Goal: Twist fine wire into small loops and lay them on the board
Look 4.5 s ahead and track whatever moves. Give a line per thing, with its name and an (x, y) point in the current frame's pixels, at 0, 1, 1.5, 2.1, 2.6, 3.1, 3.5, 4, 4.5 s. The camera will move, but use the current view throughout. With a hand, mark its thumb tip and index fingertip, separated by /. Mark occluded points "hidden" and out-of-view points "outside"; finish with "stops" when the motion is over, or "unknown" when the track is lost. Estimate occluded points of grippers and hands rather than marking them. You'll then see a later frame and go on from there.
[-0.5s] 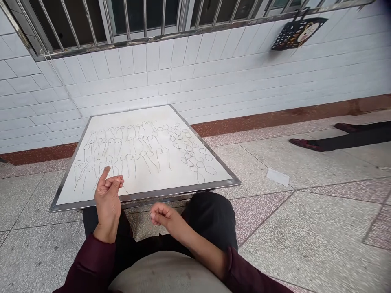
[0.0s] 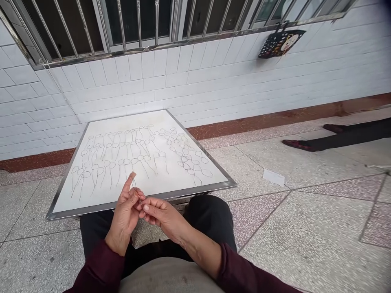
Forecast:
fine wire loop: (135, 187) (140, 190) (152, 182) (173, 153) (172, 151) (175, 152) stops
left hand: (139, 190)/(133, 174) (140, 192)/(132, 179) (146, 181)/(138, 171) (131, 191)/(127, 185) (134, 191)/(130, 186) (134, 192)/(130, 187) stops
right hand: (142, 204)/(138, 208) (153, 201)/(147, 202) (160, 187)/(155, 186) (177, 158)/(174, 160) (175, 158)/(173, 160) (184, 158)/(181, 160) (199, 169)/(197, 170) (198, 178)/(200, 179) (197, 175)/(198, 178)

